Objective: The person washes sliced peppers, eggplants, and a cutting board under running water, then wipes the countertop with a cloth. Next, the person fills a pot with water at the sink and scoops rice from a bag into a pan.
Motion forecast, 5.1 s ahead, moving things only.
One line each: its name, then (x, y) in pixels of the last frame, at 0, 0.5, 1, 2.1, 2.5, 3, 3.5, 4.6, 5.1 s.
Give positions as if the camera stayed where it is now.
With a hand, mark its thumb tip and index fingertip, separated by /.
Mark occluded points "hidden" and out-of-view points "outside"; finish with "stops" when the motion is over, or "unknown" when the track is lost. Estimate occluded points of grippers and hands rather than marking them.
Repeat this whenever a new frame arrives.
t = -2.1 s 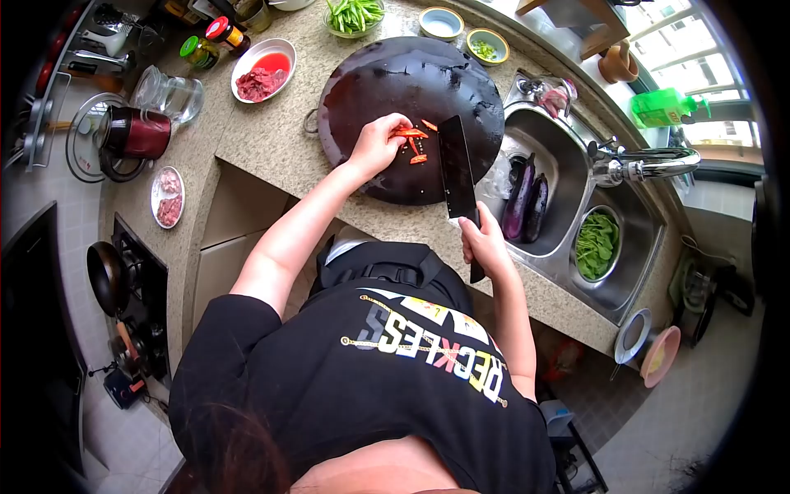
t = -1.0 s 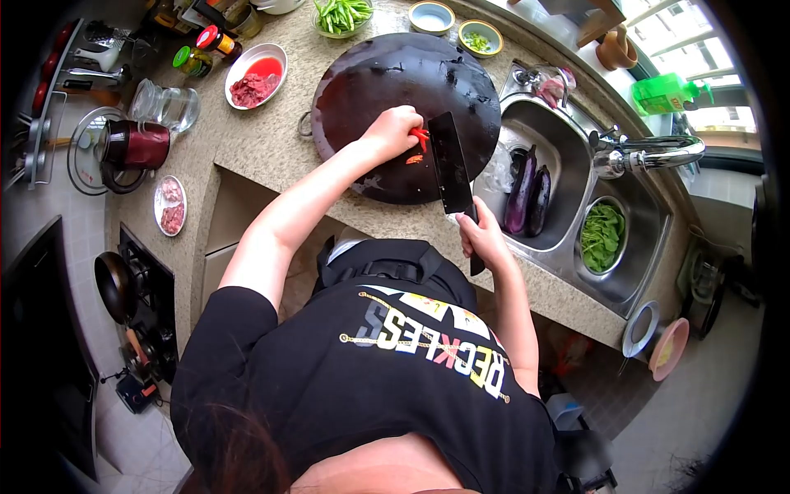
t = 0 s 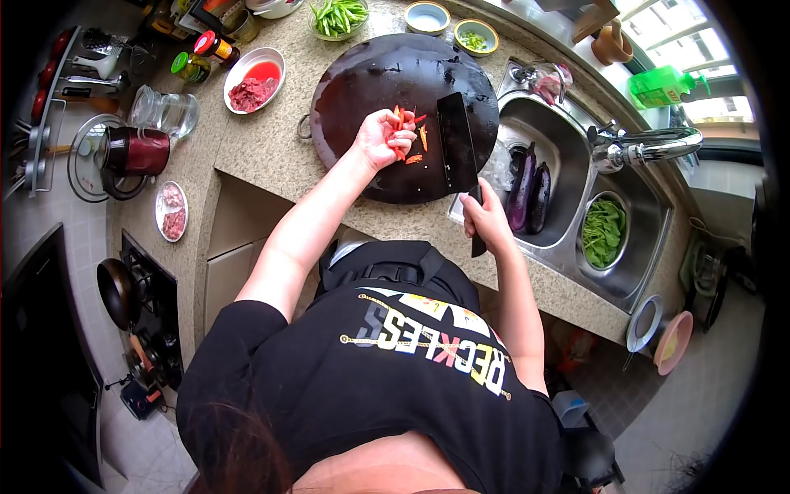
sliced red chili peppers: (402, 122) (401, 127) (412, 129) (408, 139) (382, 150) (409, 145) (507, 177) (563, 174) (562, 172)
black cleaver: (459, 154) (464, 108) (457, 97) stops
left hand: (398, 119)/(405, 117) (411, 120)/(415, 130) (403, 134)/(405, 131) (404, 147)/(397, 142) (385, 131)/(384, 139) (419, 120)/(416, 132) (521, 165)/(521, 165) (564, 148)/(568, 143) (563, 153)/(566, 146)
right hand: (461, 197)/(469, 177) (465, 139)/(481, 132) (456, 121)/(473, 112) (425, 138)/(432, 132) (414, 171)/(416, 162) (455, 165)/(448, 165) (564, 206)/(563, 203) (575, 175)/(569, 174) (575, 174)/(569, 176)

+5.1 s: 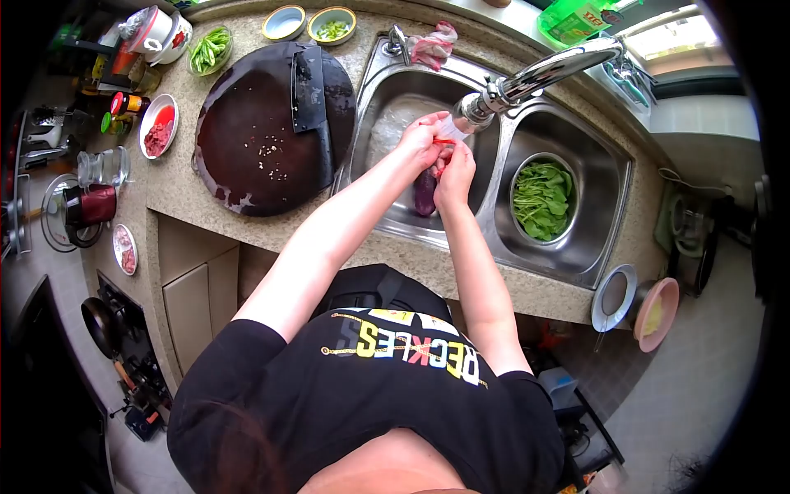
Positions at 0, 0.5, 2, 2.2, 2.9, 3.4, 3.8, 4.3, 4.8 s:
sliced red chili peppers: (443, 143) hidden (420, 153) (423, 152) stops
left hand: (443, 122)/(447, 113) (472, 103)/(479, 107) (411, 144)/(422, 133) (420, 143)/(429, 138) (422, 148)/(420, 141) (424, 147)/(421, 145) (427, 152)/(424, 148) (429, 156)/(428, 156) (436, 146)/(437, 146)
right hand: (460, 142)/(450, 147) (475, 129)/(469, 131) (428, 151)/(430, 144) (428, 151)/(430, 146) (434, 148)/(439, 143) (424, 155)/(429, 150) (428, 153)/(432, 149) (441, 154)/(443, 148) (499, 176)/(501, 171)

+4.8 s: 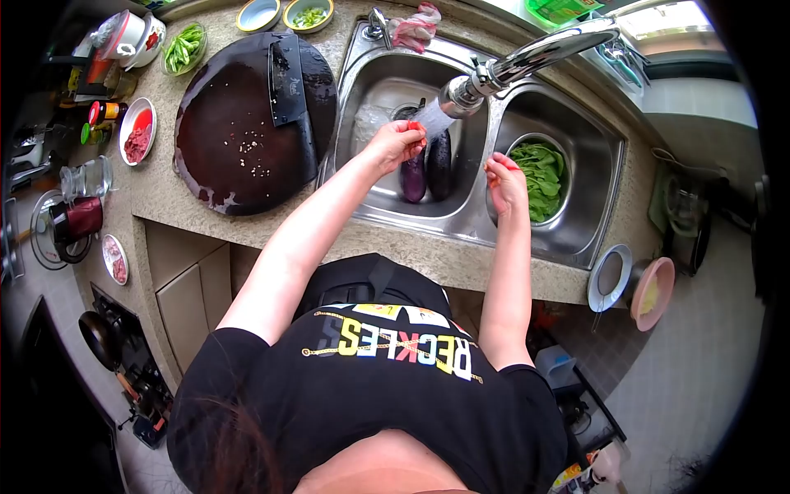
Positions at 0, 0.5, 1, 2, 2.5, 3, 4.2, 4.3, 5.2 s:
sliced red chili peppers: (413, 133) (418, 127) (386, 137) (410, 138) (398, 176) (390, 173) (395, 143) (397, 145) (411, 138)
left hand: (422, 131)/(423, 131) (424, 122)/(426, 124) (383, 118)/(388, 129) (412, 115)/(421, 113) (398, 161)/(397, 161) (386, 155)/(393, 151) (390, 117)/(413, 124) (391, 121)/(412, 126) (414, 136)/(420, 134)
right hand: (490, 159)/(492, 154) (506, 200)/(501, 190) (418, 116)/(412, 115) (432, 120)/(426, 111) (372, 134)/(372, 128) (371, 119)/(374, 121) (407, 148)/(406, 145) (407, 151)/(406, 147) (446, 78)/(453, 58)

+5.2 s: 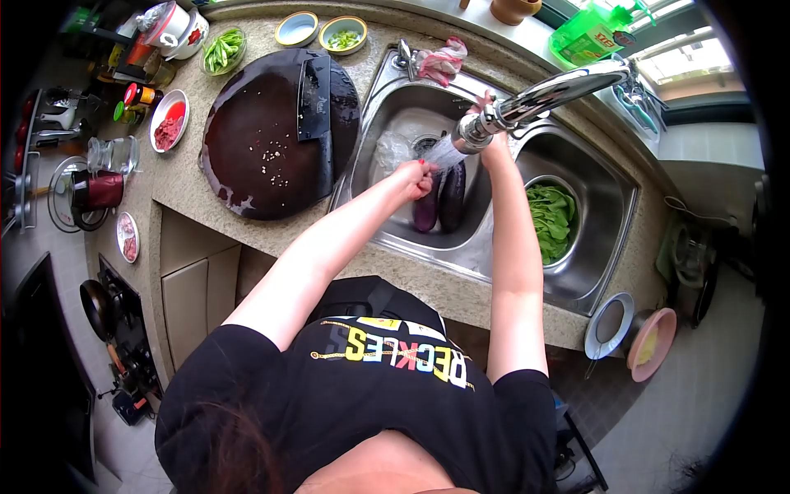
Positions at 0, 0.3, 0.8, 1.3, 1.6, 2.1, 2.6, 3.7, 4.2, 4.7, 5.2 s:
sliced red chili peppers: (427, 169) (417, 203) hidden hidden hidden (297, 31) stops
black cleaver: (315, 110) (315, 110) (315, 110) (315, 110) (315, 110) (315, 110) (312, 106) (446, 200) (446, 183) (442, 193) (454, 188)
chrome faucet lever: (491, 104) (498, 98) (503, 98) (503, 98) (503, 98) (503, 98) (503, 98) (502, 88) (499, 92) (497, 96) (494, 100)
left hand: (430, 167)/(435, 166) (419, 199)/(416, 198) (411, 199)/(411, 198) (409, 206)/(416, 202) (303, 48)/(305, 34) (268, 8)/(277, 6) (250, 73)/(267, 63) (515, 104)/(512, 93) (463, 128)/(470, 124) (396, 169)/(391, 152) (395, 182)/(398, 178)
right hand: (464, 114)/(474, 95) (483, 93)/(497, 83) (445, 192)/(444, 183) (439, 199)/(438, 193) (423, 197)/(422, 190) (420, 187)/(418, 183) (328, 161)/(357, 151) (440, 241)/(445, 240) (438, 201)/(445, 197) (448, 204)/(449, 209) (461, 230)/(467, 227)

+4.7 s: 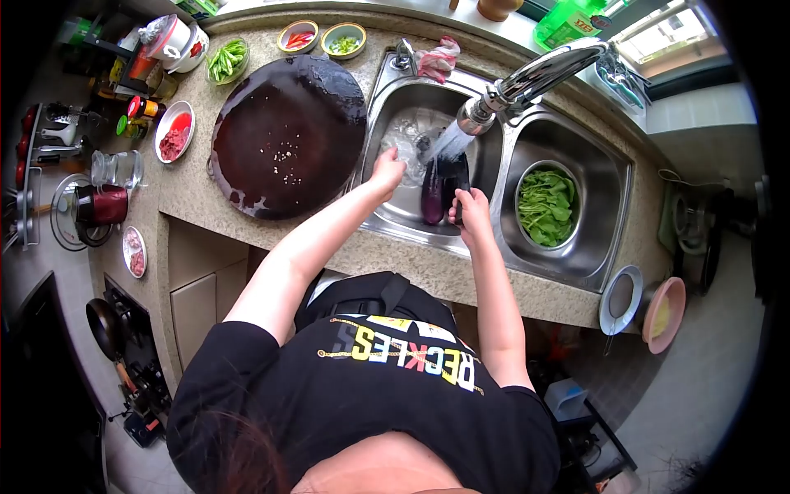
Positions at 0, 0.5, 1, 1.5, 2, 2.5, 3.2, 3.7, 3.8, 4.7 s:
black cleaver: (453, 173) (469, 179) (434, 170) (416, 157) (413, 147) stops
clear plastic bag: (405, 140) (400, 143) (395, 187) (392, 200) hidden hidden hidden (410, 214) (416, 218) (569, 377)
left hand: (404, 163)/(397, 148) (401, 178)/(403, 174) (389, 185)/(397, 182) (389, 187)/(394, 190) (402, 182)/(403, 178) (402, 213)/(404, 195) (395, 210)/(401, 198) (425, 170)/(425, 148) (440, 149)/(439, 141) (432, 116)/(434, 121)
right hand: (457, 189)/(458, 194) (472, 212)/(477, 210) (439, 185)/(446, 169) (439, 208)/(443, 190) (414, 175)/(393, 174) (409, 185)/(404, 185) (407, 186)/(405, 191) (426, 192)/(427, 192) (431, 200)/(431, 196) (567, 372)/(573, 370)

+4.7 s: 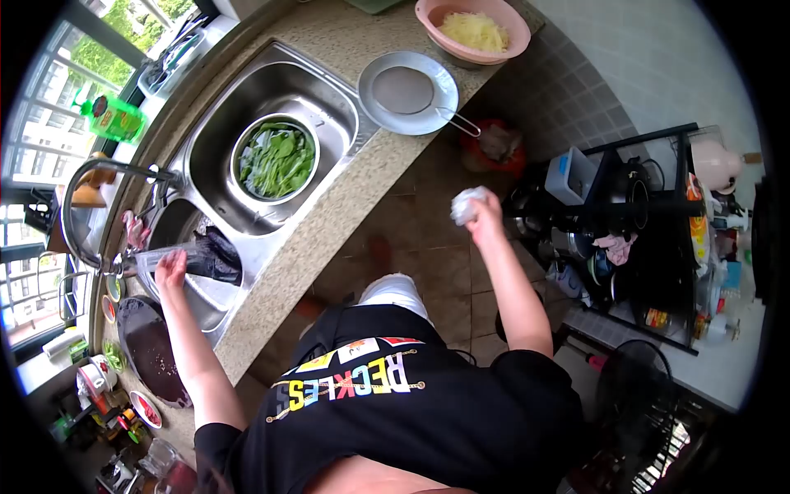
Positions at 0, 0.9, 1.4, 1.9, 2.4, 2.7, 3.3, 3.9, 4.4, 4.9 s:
round dark cutting board: (151, 351) (151, 351) (151, 351) (165, 343) (173, 335) (173, 339) (174, 303) (176, 297) stops
left hand: (163, 256)/(172, 250) (149, 252)/(155, 245) (167, 302)/(157, 291) (150, 401)/(147, 400) (160, 394)/(170, 395) (175, 402)/(189, 405) (169, 363)/(173, 371) (164, 354)/(166, 357) stops
right hand: (470, 199)/(479, 187) (478, 207)/(478, 204) (183, 282)/(185, 276) (171, 232)/(174, 233) (166, 241)/(170, 244) (158, 237)/(160, 243) (142, 243)/(142, 254) (190, 258)/(187, 239) (146, 348)/(131, 342) (171, 273)/(165, 260)

